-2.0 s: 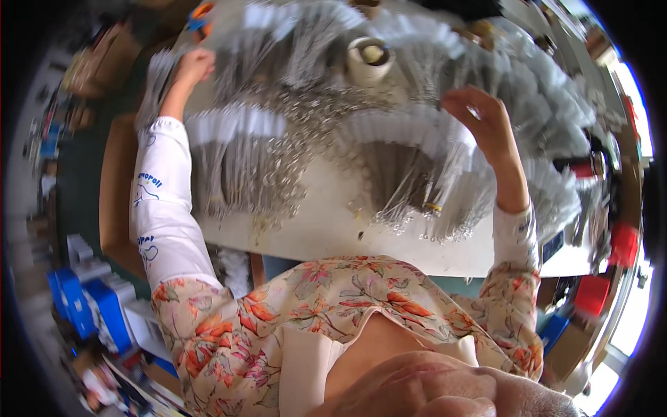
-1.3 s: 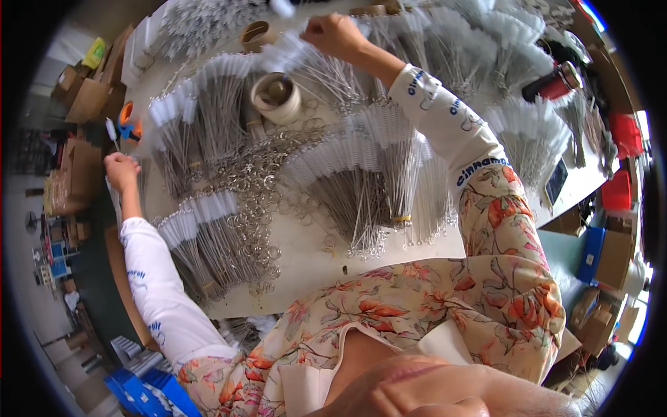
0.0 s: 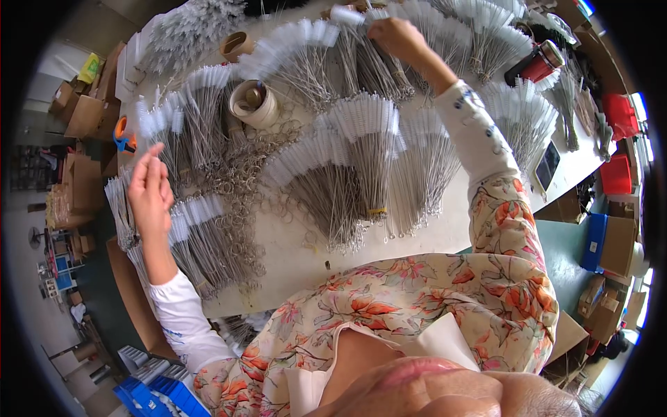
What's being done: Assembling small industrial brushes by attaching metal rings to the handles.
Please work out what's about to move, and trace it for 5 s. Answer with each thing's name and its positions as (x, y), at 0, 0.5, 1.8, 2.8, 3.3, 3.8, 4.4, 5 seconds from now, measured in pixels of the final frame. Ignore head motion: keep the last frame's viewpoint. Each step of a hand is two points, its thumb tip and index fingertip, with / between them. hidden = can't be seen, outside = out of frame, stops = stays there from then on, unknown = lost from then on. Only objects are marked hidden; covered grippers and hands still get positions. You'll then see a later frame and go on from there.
bunch of white-bristled wire brushes: (373, 21) (371, 9) (291, 281) (285, 301) (312, 275) (261, 307) (270, 304) (267, 305)
metal ring: hidden hidden hidden (254, 265) (259, 277) (252, 279) (264, 289) (257, 282)
few thin wire brushes: (159, 136) (181, 188) hidden hidden hidden hidden hidden hidden
left hand: (154, 157)/(163, 147) (190, 223)/(204, 218) (282, 284)/(275, 278) (236, 280)/(241, 271) (251, 299)/(237, 286) (243, 292)/(230, 285) (251, 303)/(247, 295) (243, 298)/(236, 287)
right hand: (374, 33)/(375, 33) (367, 20)/(364, 22) (291, 278)/(294, 274) (262, 304)/(256, 299) (278, 301)/(264, 304) (251, 301)/(258, 305) (263, 303)/(264, 297) (258, 294)/(252, 287)

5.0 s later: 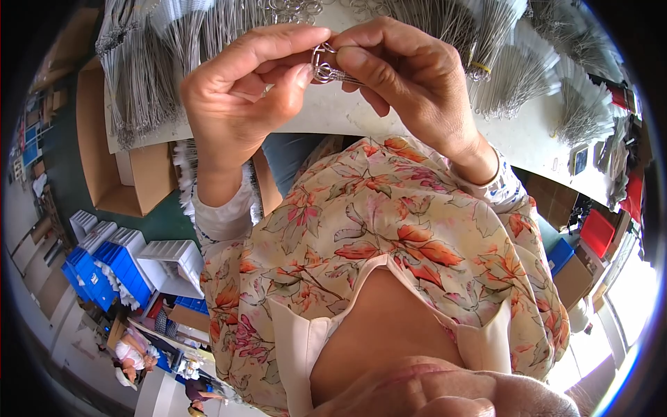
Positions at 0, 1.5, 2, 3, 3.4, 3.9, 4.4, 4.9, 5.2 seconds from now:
bunch of white-bristled wire brushes: (360, 79) (364, 62) (357, 72) (388, 90) (383, 103) stops
metal ring: (322, 60) (331, 51) (320, 51) (318, 58) (305, 85) stops
bunch of white-bristled wire brushes: hidden hidden hidden hidden hidden outside (558, 62) (539, 80) (538, 86)
left hand: (304, 63)/(313, 31) (317, 62)/(329, 32) (308, 63)/(309, 25) (312, 60)/(316, 30) (245, 18)/(235, 25) (240, 21)/(231, 24) (137, 73)/(133, 78) (133, 77)/(135, 77) (138, 73)/(141, 77)
right hand: (349, 56)/(331, 51) (351, 47)/(351, 46) (342, 54)/(324, 55) (364, 70)/(333, 55) (340, 65)/(337, 60) (370, 10)/(372, 8) (568, 55)/(562, 48) (533, 79)/(527, 82) (536, 86)/(528, 88)

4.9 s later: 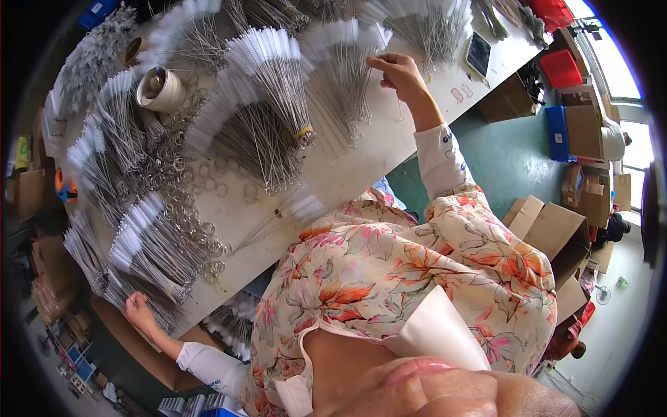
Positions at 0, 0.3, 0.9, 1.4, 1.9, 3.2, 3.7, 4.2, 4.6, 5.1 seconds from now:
bunch of white-bristled wire brushes: (279, 217) (279, 217) (279, 217) (279, 217) (279, 217) (279, 217) (276, 220) (244, 244) (210, 250) (216, 256)
metal ring: (226, 250) (226, 250) (226, 250) (226, 250) hidden hidden (220, 254) (213, 254) (186, 252) (173, 251)
bunch of white-bristled wire brushes: (375, 52) (380, 57) (357, 11) outside (169, 255) (382, 137) (289, 208) (257, 233) (200, 234) (206, 233)
left hand: (135, 292)/(136, 291) (137, 290)/(140, 291) (141, 310)/(134, 299) (134, 296)/(138, 281) (174, 215)/(165, 211) (220, 241)/(213, 236) (217, 251)/(219, 253) (215, 258)/(209, 242) (190, 255)/(167, 245) (173, 261)/(160, 236)
right hand: (369, 59)/(371, 65) (378, 60)/(377, 68) (368, 29)/(367, 36) outside (180, 217)/(161, 205) (347, 162)/(349, 162) (253, 248)/(251, 243) (240, 247)/(246, 249) (183, 246)/(191, 244) (191, 250)/(187, 246)

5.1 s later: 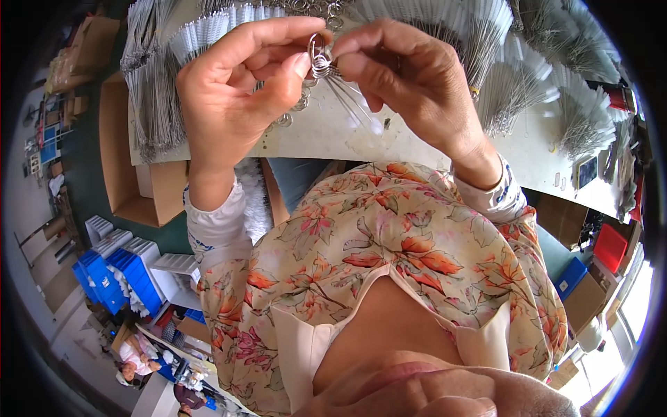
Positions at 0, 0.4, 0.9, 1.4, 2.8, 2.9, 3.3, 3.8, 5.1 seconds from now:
bunch of white-bristled wire brushes: (349, 101) (354, 98) (328, 99) (320, 151) (224, 164) (231, 161) (225, 162) hidden hidden
metal ring: (317, 51) (327, 52) (300, 56) (350, 82) hidden hidden hidden hidden hidden
bunch of white-bristled wire brushes: (375, 71) (380, 76) (344, 89) (359, 114) (224, 164) (231, 161) (225, 162) hidden hidden
left hand: (297, 62)/(312, 27) (314, 59)/(327, 29) (299, 46)/(311, 50) (322, 97)/(334, 97) (246, 168)/(243, 168) (239, 175)/(237, 173) (236, 166)/(222, 165) (229, 180)/(220, 178) outside
right hand: (344, 68)/(336, 62) (353, 52)/(343, 50) (353, 88)/(345, 82) (370, 88)/(365, 82) (326, 126)/(325, 123) (324, 127)/(323, 124) (321, 138)/(322, 137) (351, 124)/(345, 121) unknown

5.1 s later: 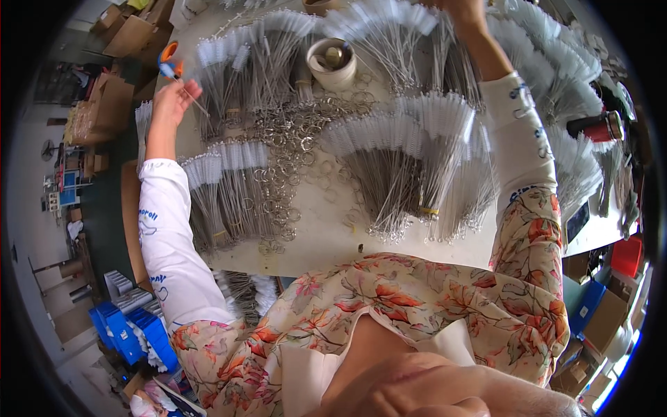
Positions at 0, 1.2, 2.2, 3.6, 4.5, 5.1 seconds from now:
few thin wire brushes: (182, 85) (239, 76) (224, 165) hidden hidden hidden
bunch of white-bristled wire brushes: hidden (440, 13) hidden (413, 269) (390, 260) (428, 250)
metal ring: hidden hidden hidden hidden (345, 236) (350, 258)
left hand: (186, 82)/(188, 81) (217, 102)/(227, 90) (230, 192)/(250, 187) (393, 291)/(395, 283) (327, 253)/(341, 247) (339, 281)/(341, 270)
right hand: outside (438, 30)/(445, 29) (535, 39)/(535, 44) (403, 286)/(405, 285) (351, 284)/(347, 279) (363, 292)/(355, 295)

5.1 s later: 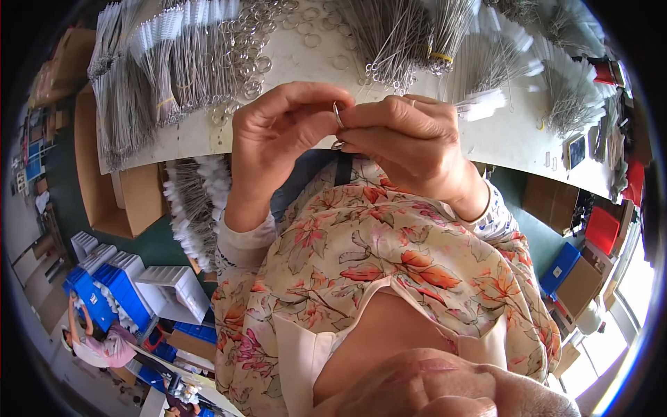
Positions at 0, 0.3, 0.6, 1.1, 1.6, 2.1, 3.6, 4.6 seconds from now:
bunch of white-bristled wire brushes: (443, 115) (378, 107) (353, 97) (354, 110) (341, 99) (364, 115) stops
metal ring: (338, 115) (311, 103) (319, 84) (314, 87) (305, 87) (270, 109) (270, 109) hidden
bunch of white-bristled wire brushes: hidden hidden hidden hidden hidden hidden (89, 101) (306, 61)
left hand: (329, 110)/(334, 90) (311, 113)/(310, 82) (307, 95)/(303, 65) (296, 96)/(303, 66) (289, 90)/(296, 60) (208, 37)/(194, 38) (97, 109)/(98, 105) (389, 23)/(387, 13)
right hand: (365, 143)/(356, 137) (350, 117)/(343, 113) (326, 86)/(319, 94) (328, 89)/(315, 89) (323, 98)/(318, 97) (335, 30)/(335, 29) (583, 70)/(578, 71) (455, 54)/(423, 10)

